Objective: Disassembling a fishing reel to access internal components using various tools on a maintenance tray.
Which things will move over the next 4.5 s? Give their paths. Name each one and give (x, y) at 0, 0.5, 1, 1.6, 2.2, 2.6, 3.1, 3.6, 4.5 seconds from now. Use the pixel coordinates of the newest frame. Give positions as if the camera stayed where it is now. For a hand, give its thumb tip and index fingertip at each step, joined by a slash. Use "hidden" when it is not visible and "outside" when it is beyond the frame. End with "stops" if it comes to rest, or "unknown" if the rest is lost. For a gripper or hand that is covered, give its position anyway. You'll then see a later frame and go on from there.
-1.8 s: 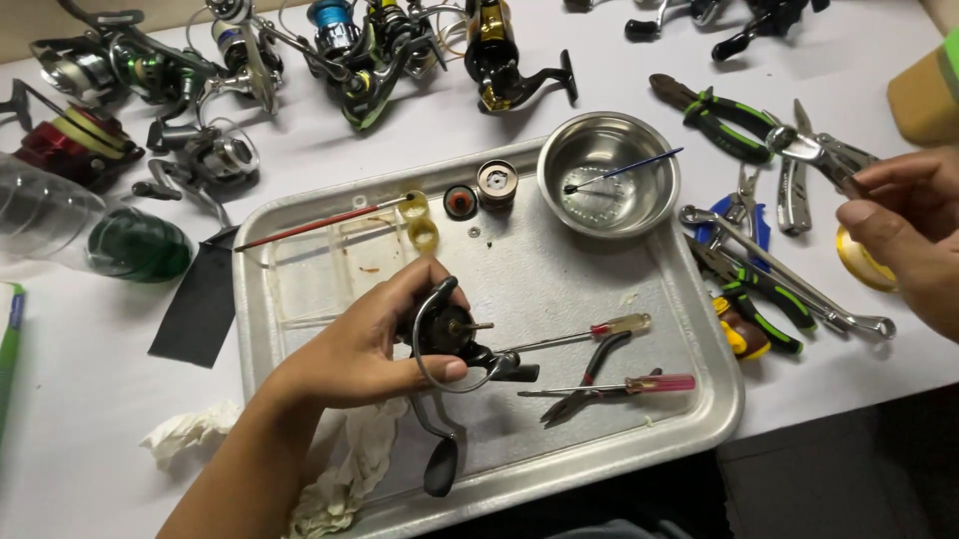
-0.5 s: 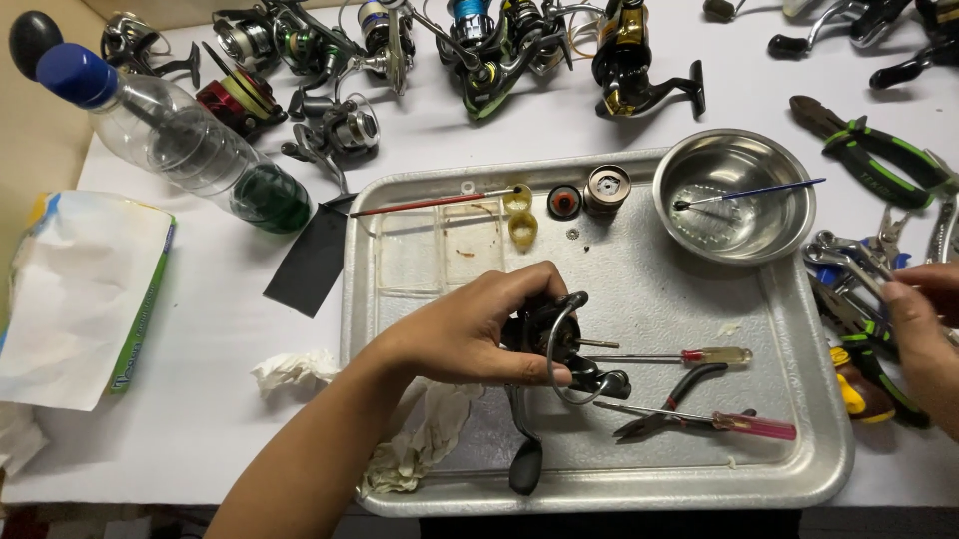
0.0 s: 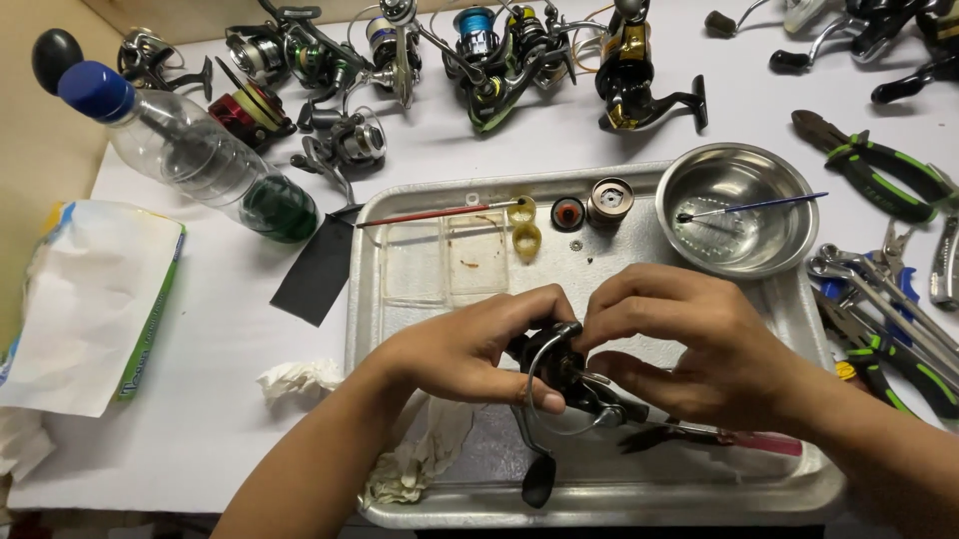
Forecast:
right hand: (593, 363)/(580, 347) (581, 381)/(562, 364) (580, 381)/(567, 360) (578, 378)/(573, 365) (579, 370)/(580, 363) (582, 369)/(572, 350) (579, 369)/(584, 364) (583, 366)/(571, 350) (578, 372)/(572, 361)

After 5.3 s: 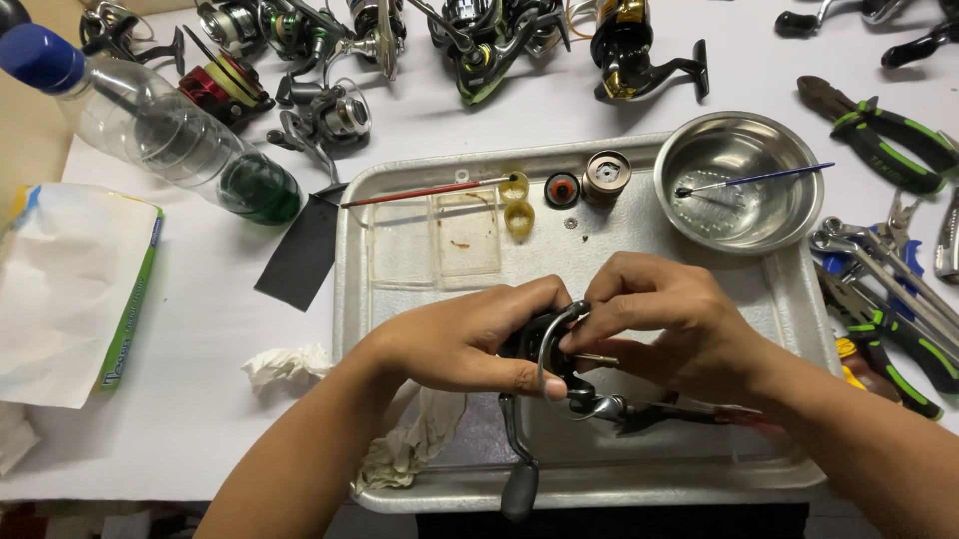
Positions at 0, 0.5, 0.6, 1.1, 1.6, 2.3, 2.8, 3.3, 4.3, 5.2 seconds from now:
small brass rotor nut: hidden hidden (569, 357) hidden hidden hidden hidden hidden hidden (601, 348)
right hand: (578, 354)/(567, 348) (577, 356)/(571, 350) (577, 350)/(587, 349) (577, 358)/(569, 352) (576, 367)/(563, 354) (573, 372)/(569, 349) (573, 361)/(575, 348) (575, 350)/(582, 356) (581, 371)/(588, 353) (592, 371)/(597, 335)

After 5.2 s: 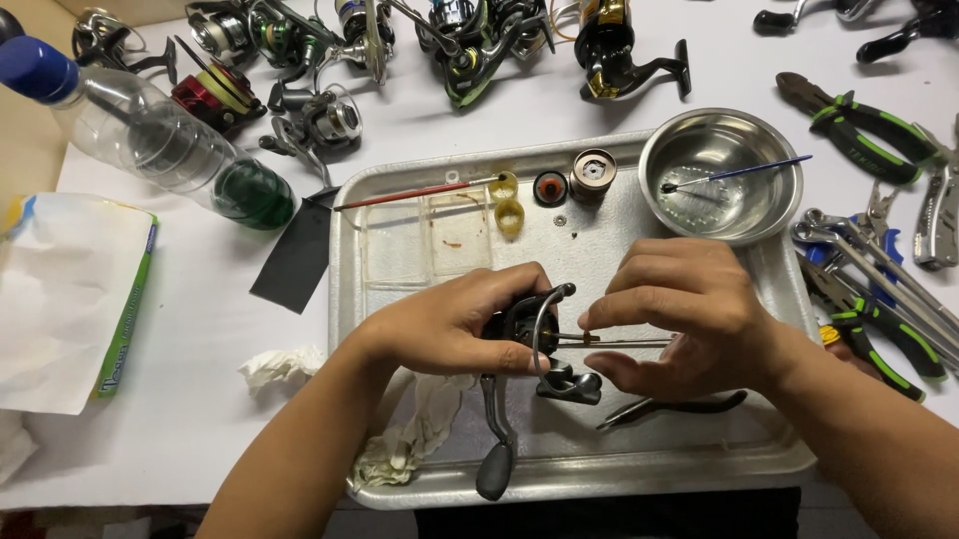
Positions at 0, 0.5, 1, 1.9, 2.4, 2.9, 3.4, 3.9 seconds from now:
black fishing reel body with crank handle: (499, 326) (501, 328) (499, 322) (494, 311) (500, 304) (519, 311) stops
black reel rotor with wire bail: (538, 331) (540, 332) (538, 326) (530, 313) (547, 302) (565, 310) stops
small brass rotor nut: (587, 337) (592, 340) (601, 336) (598, 262) (597, 235) stops
left hand: (544, 368)/(540, 327) (548, 369)/(543, 327) (544, 363)/(545, 320) (539, 347)/(550, 303) (536, 341)/(545, 278) (552, 370)/(540, 278) (557, 359)/(546, 283) (558, 361)/(551, 283)
right hand: (580, 359)/(584, 325) (574, 343)/(590, 334) (581, 340)/(597, 332) (612, 235)/(619, 237) (636, 312)/(576, 255) (567, 355)/(566, 288) (562, 347)/(575, 291) (566, 343)/(580, 289)

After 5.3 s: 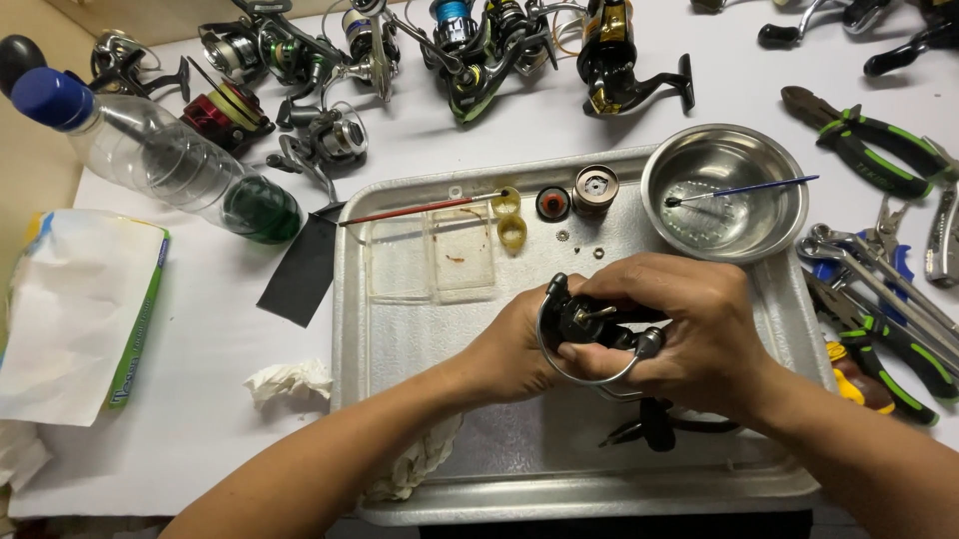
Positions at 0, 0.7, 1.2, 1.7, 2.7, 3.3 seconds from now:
black fishing reel body with crank handle: (551, 326) (555, 322) (560, 316) (528, 293) (526, 320) (532, 371)
black reel rotor with wire bail: (586, 322) (598, 316) (622, 297) (690, 220) (678, 244) (626, 239)
left hand: (606, 367)/(584, 334) (614, 368)/(627, 295) (609, 352)/(594, 328) (571, 330)/(577, 297) (555, 366)/(574, 346) (533, 419)/(563, 406)
right hand: (566, 348)/(583, 295) (580, 340)/(598, 297) (609, 322)/(624, 273) (723, 218)/(680, 250) (720, 232)/(641, 248) (618, 266)/(623, 220)

